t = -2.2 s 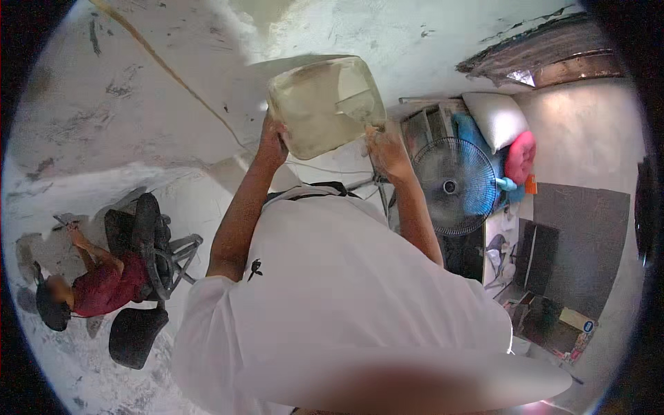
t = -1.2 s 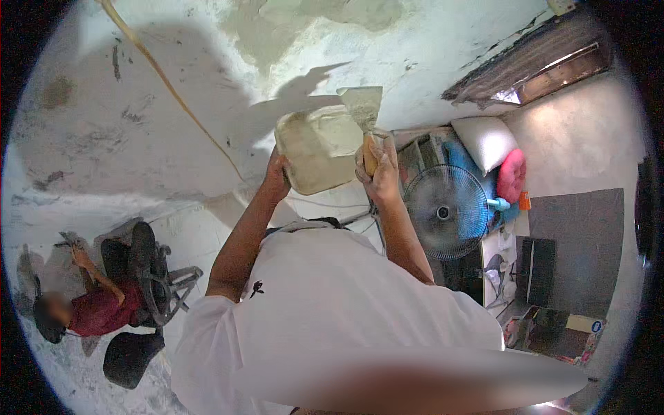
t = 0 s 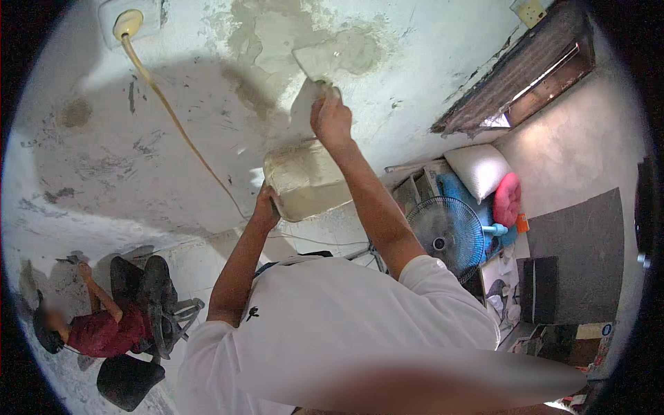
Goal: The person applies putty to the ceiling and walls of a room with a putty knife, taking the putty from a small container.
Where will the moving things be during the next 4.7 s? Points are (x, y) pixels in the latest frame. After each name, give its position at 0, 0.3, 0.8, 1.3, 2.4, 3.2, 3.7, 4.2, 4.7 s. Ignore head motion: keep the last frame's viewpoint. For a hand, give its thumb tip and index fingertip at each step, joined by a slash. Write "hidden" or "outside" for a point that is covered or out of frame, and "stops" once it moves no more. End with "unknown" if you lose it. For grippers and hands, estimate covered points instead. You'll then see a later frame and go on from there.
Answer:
rectangular plastic putty container: (309, 181) (305, 183) (304, 186) (301, 191) (308, 184) (307, 182) (306, 181) (294, 186) (280, 190)
putty knife with wooden handle: (322, 77) (315, 103) (312, 108) (307, 112) (293, 86) (295, 64) (304, 69) (333, 140) (322, 204)
left hand: (274, 187)/(281, 173) (271, 186)/(281, 174) (270, 189)/(280, 177) (265, 196)/(276, 183) (273, 193)/(280, 179) (266, 191)/(274, 177) (262, 189)/(275, 176) (254, 196)/(264, 179) (242, 205)/(252, 187)
right hand: (317, 104)/(323, 90) (313, 125)/(315, 111) (311, 126)/(316, 116) (301, 131)/(306, 119) (281, 112)/(291, 103) (317, 92)/(305, 76) (313, 96)/(313, 86) (339, 162)/(339, 147) (336, 216)/(334, 208)

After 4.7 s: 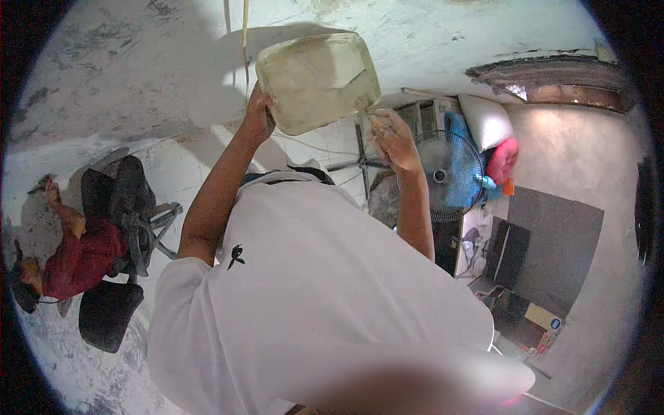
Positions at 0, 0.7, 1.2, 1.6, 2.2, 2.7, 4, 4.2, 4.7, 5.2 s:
rectangular plastic putty container: (317, 82) (321, 101) (321, 90) (328, 78) (327, 53) (330, 52) (319, 58) (310, 68) (298, 100) (300, 102)
putty knife with wooden handle: (365, 107) (346, 89) (375, 93) (402, 62) outside outside (390, 3) outside (342, 16) (335, 2)
left hand: (272, 90)/(279, 73) (289, 110)/(296, 82) (279, 96)/(294, 71) (274, 71)/(295, 61) (260, 45)/(285, 36) (261, 42)/(284, 34) (260, 61)/(277, 50) (257, 75)/(270, 61) (249, 106)/(260, 84) (251, 103)/(265, 86)
right hand: (380, 123)/(375, 114) (356, 99)/(349, 96) (384, 114)/(379, 106) (406, 90)/(405, 75) (429, 24)/(433, 8) outside (400, 30)/(400, 12) (382, 20)/(392, 0) (342, 43)/(344, 22) (327, 31)/(339, 8)

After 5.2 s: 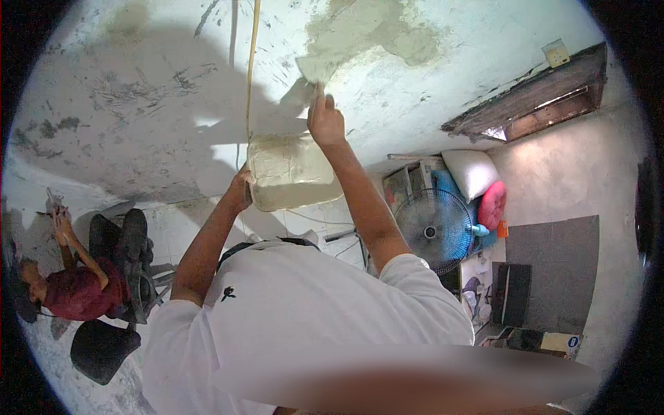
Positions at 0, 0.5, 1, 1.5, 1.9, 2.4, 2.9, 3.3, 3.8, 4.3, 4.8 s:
rectangular plastic putty container: (295, 171) (295, 173) (291, 175) (287, 165) (295, 160) (298, 167) (300, 156) (300, 149) (294, 140) stops
putty knife with wooden handle: (319, 80) (329, 64) (329, 70) (348, 142) (344, 168) (325, 160) (345, 151) (368, 116) (338, 102) (360, 58) (336, 62)
left hand: (253, 171)/(264, 157) (256, 176)/(266, 157) (250, 177)/(261, 162) (246, 169)/(255, 156) (254, 169)/(262, 150) (265, 176)/(271, 154) (257, 153)/(268, 143) (258, 143)/(272, 134) (245, 136)/(262, 127) (243, 142)/(263, 131) (243, 144)/(264, 131)
right hand: (314, 107)/(322, 85) (322, 91)/(333, 73) (319, 97)/(330, 80) (347, 167)/(354, 153) (345, 187)/(344, 180) (334, 166)/(327, 167) (359, 169)/(351, 156) (375, 134)/(368, 118) (359, 113)/(353, 104) (385, 78)/(367, 68) (363, 83)/(350, 74)

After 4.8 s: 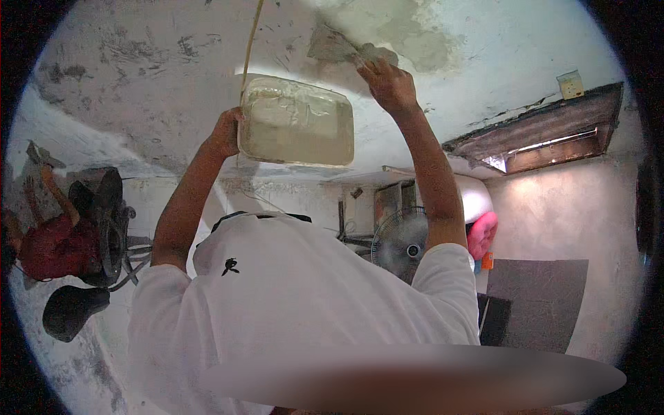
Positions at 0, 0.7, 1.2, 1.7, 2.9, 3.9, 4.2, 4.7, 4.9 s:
rectangular plastic putty container: (297, 122) (294, 124) (292, 134) (292, 138) (294, 136) (298, 155) (307, 144) (322, 124) (320, 117)
putty knife with wooden handle: (353, 54) (380, 66) (396, 71) (367, 67) (343, 160) (334, 162) (359, 151) (417, 99) (425, 73)
left hand: (242, 115)/(267, 109) (250, 128)/(266, 115) (247, 126)/(263, 116) (245, 128)/(259, 120) (248, 134)/(263, 124) (265, 159)/(278, 138) (270, 138)/(283, 126) (276, 108)/(296, 105) (273, 98)/(292, 95)
right hand: (375, 79)/(364, 68) (400, 92)/(389, 73) (409, 91)/(401, 74) (369, 90)/(371, 79) (359, 179)/(348, 171) (342, 171)/(334, 169) (372, 167)/(361, 162) (426, 124)/(413, 111) (431, 97)/(424, 81)

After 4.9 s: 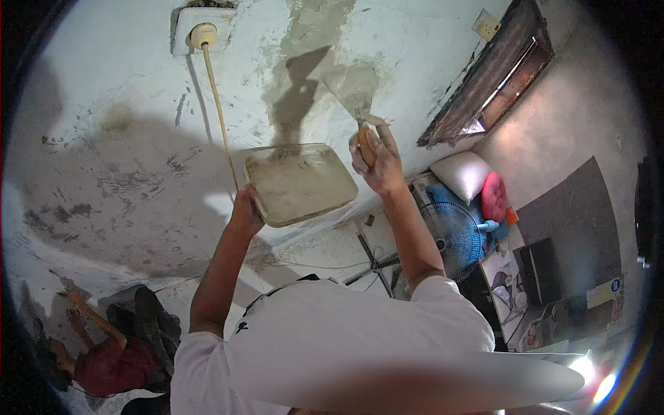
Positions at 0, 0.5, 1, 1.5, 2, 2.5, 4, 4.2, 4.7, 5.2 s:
rectangular plastic putty container: (301, 185) (298, 185) (297, 186) (295, 190) (291, 192) (293, 195) (295, 196) (293, 200) (290, 202) (293, 207)
putty knife with wooden handle: (359, 112) (318, 63) (325, 63) (322, 79) (318, 104) (320, 119) (349, 69) (310, 60) (304, 90) (324, 69)
left hand: (257, 189)/(270, 177) (252, 191)/(266, 179) (252, 194)/(264, 180) (252, 197)/(264, 186) (247, 201)/(259, 189) (252, 209)/(262, 192) (254, 208)/(263, 195) (255, 209)/(263, 197) (254, 208)/(264, 199) (256, 216)/(263, 198)
right hand: (373, 129)/(363, 119) (340, 91)/(328, 71) (338, 92)/(335, 74) (326, 111)/(327, 85) (326, 129)/(329, 109) (326, 142)/(330, 128) (333, 93)/(347, 79) (300, 94)/(320, 72) (291, 123)/(307, 102) (307, 97)/(326, 76)

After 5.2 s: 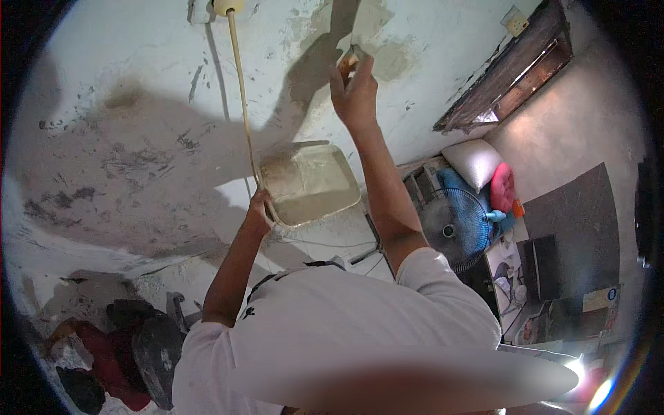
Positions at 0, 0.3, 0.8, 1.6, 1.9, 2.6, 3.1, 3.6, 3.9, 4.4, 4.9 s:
putty knife with wooden handle: (354, 46) (333, 68) (316, 109) (373, 117) (359, 72) (353, 78) (328, 113) (322, 107) (352, 157) (373, 192) (361, 200)
left hand: (271, 194)/(278, 175) (270, 196)/(278, 178) (270, 203)/(278, 188) (264, 198)/(270, 186) (272, 197)/(279, 183) (274, 201)/(281, 187) (274, 202)/(281, 189) (276, 202)/(282, 189) (276, 207)/(284, 191) (283, 209)/(285, 191) (290, 219)/(289, 190)
right hand: (334, 74)/(355, 54) (322, 98)/(336, 82) (316, 126)/(326, 105) (354, 140)/(367, 131) (347, 100)/(359, 98) (339, 108)/(353, 101) (326, 138)/(337, 134) (315, 130)/(328, 123) (354, 193)/(349, 185) (384, 212)/(380, 214) (376, 205)/(364, 216)

